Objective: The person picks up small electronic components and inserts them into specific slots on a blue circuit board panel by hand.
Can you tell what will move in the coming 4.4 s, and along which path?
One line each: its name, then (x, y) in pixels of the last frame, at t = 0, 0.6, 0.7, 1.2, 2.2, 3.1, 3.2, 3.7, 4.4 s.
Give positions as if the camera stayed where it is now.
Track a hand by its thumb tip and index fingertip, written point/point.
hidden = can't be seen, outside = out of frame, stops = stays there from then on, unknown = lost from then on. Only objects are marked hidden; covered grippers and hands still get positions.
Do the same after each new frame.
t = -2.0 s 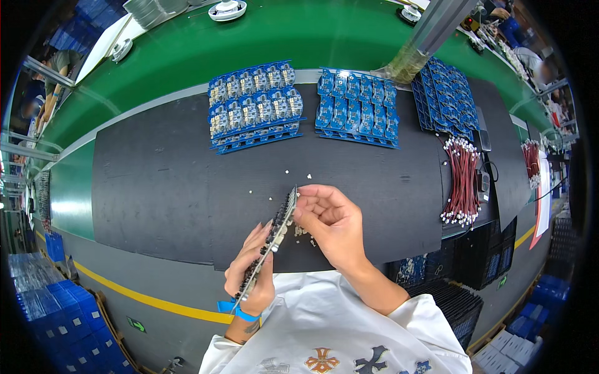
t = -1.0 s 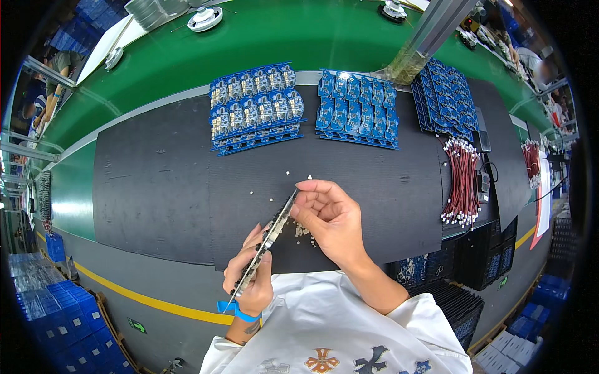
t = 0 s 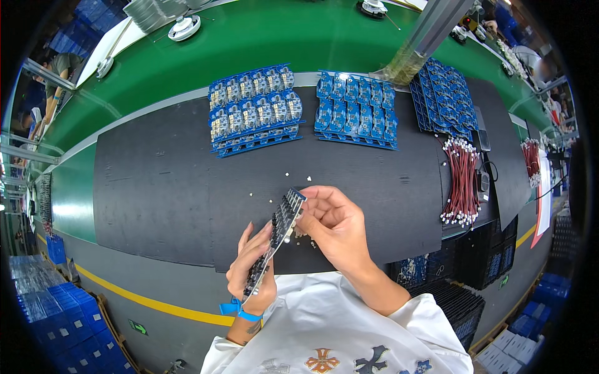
blue circuit board panel: (276, 237) (281, 236) (280, 236) (282, 237) (284, 236) (240, 217) (237, 217) (252, 214) (314, 231)
left hand: (271, 252)/(265, 244) (269, 249)/(268, 244) (269, 249)/(268, 245) (271, 252)/(271, 244) (275, 251)/(272, 239) (248, 247)/(227, 227) (247, 249)/(225, 226) (255, 253)/(240, 221) (304, 262)/(316, 241)
right hand: (296, 215)/(300, 194) (301, 217)/(305, 188) (300, 219)/(303, 188) (303, 214)/(305, 187) (314, 214)/(315, 184) (317, 211)/(317, 207) (330, 206)/(326, 205) (319, 230)/(322, 196) (340, 211)/(304, 207)

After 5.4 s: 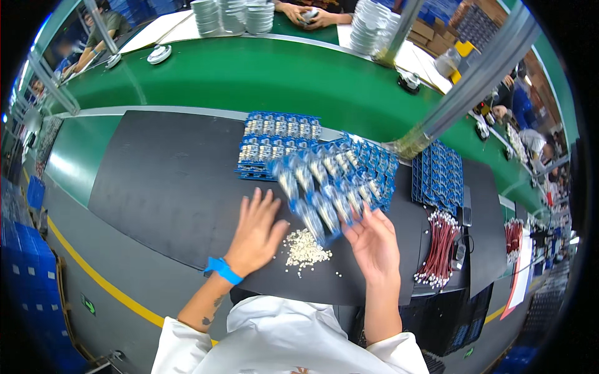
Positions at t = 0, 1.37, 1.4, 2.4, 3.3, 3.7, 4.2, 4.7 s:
blue circuit board panel: (326, 187) (367, 166) (370, 166) (366, 174) stops
blue circuit board panel: (280, 139) (280, 139) (280, 139) (303, 265) (270, 234) (283, 246) (273, 241) (264, 237)
left hand: (282, 225)/(276, 203) (330, 259)/(335, 236) (329, 256)/(334, 236) (278, 259)/(303, 250) (282, 269)/(277, 245) (277, 266)/(274, 250) (281, 263)/(279, 246) (272, 258)/(272, 242)
right hand: (365, 212)/(365, 212) (388, 192)/(402, 187) (392, 190)/(402, 185) (363, 243)/(340, 233) (305, 260)/(304, 258) (305, 258)/(306, 264) (294, 251)/(293, 251) (300, 252)/(299, 253)

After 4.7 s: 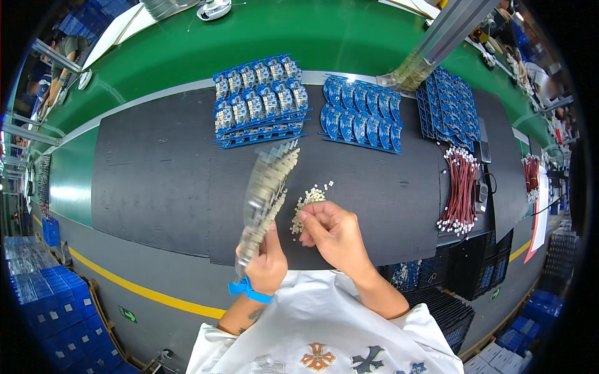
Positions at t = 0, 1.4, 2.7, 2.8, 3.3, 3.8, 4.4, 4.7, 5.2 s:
blue circuit board panel: (265, 204) (267, 187) (282, 214) (277, 218) (251, 200) (267, 226) (287, 231) (265, 222) (263, 216)
left hand: (274, 229)/(269, 211) (277, 221)/(273, 204) (286, 229)/(264, 196) (282, 231)/(265, 199) (266, 223)/(245, 204) (276, 228)/(269, 223) (281, 232)/(279, 222) (272, 226)/(264, 221) (269, 226)/(264, 219)
right hand: (302, 216)/(303, 217) (303, 222)/(302, 220) (280, 263)/(276, 254) (281, 264)/(277, 256) (316, 206)/(314, 204) (310, 205)/(310, 210) (308, 201)/(305, 202) stops

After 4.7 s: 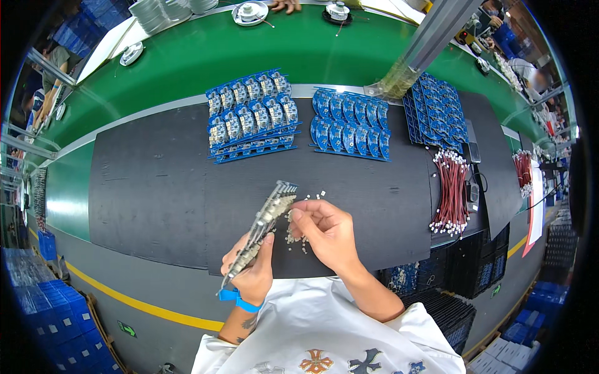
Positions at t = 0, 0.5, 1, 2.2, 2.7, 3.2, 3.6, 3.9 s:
blue circuit board panel: (260, 233) (258, 228) (255, 225) (287, 231) (241, 211) (255, 216) (272, 226) (272, 223)
left hand: (267, 236)/(259, 231) (265, 236)/(259, 230) (266, 237)/(261, 227) (278, 239)/(274, 223) (253, 238)/(230, 213) (276, 259)/(245, 218) (280, 251)/(270, 231) (280, 251)/(272, 233)
right hand: (297, 213)/(294, 211) (299, 213)/(296, 214) (302, 216)/(298, 214) (318, 214)/(307, 214) (316, 209)/(318, 212) (305, 231)/(309, 222) (299, 232)/(303, 225) (297, 226)/(301, 217)

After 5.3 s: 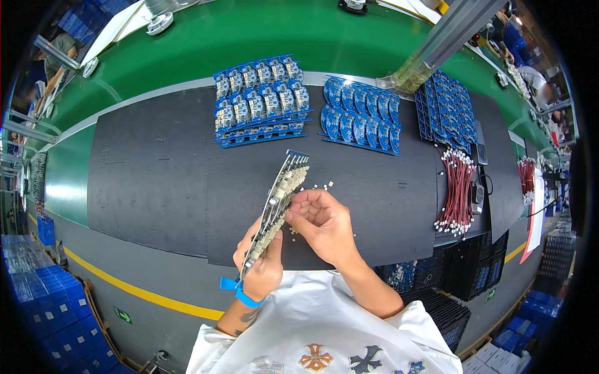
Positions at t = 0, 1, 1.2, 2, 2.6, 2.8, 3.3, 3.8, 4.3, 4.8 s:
blue circuit board panel: (275, 211) (281, 211) (280, 209) (286, 207) (291, 205) (286, 200) (289, 205) (294, 204) (239, 197) (218, 203)
left hand: (277, 231)/(269, 214) (276, 231)/(274, 208) (276, 230)/(275, 205) (275, 233)/(277, 202) (278, 232)/(280, 201) (279, 231)/(276, 199) (283, 230)/(278, 199) (288, 225)/(279, 194) (254, 225)/(239, 206) (246, 231)/(214, 206)
right hand: (289, 215)/(294, 201) (287, 220)/(291, 204) (285, 224)/(288, 206) (288, 228)/(290, 207) (292, 227)/(294, 209) (293, 229)/(294, 209) (298, 232)/(296, 214) (306, 228)/(303, 211) (316, 246)/(317, 233) (328, 283)/(329, 278)

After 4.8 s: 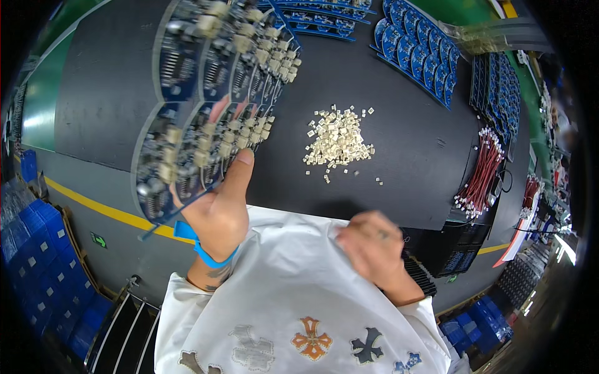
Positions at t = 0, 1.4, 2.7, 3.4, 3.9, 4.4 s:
blue circuit board panel: (213, 105) (269, 148) (250, 145) (242, 145) (286, 176) (275, 164)
left hand: (251, 153)/(207, 109) (281, 196)/(256, 152) (260, 181)/(241, 155) (264, 186)/(237, 147) (285, 186)/(282, 169) (277, 181)/(272, 163)
right hand: (336, 236)/(340, 231) (360, 156)/(366, 145) (351, 128)/(352, 125) (354, 122)/(358, 115) (337, 133)/(346, 124) (331, 128)/(341, 113)

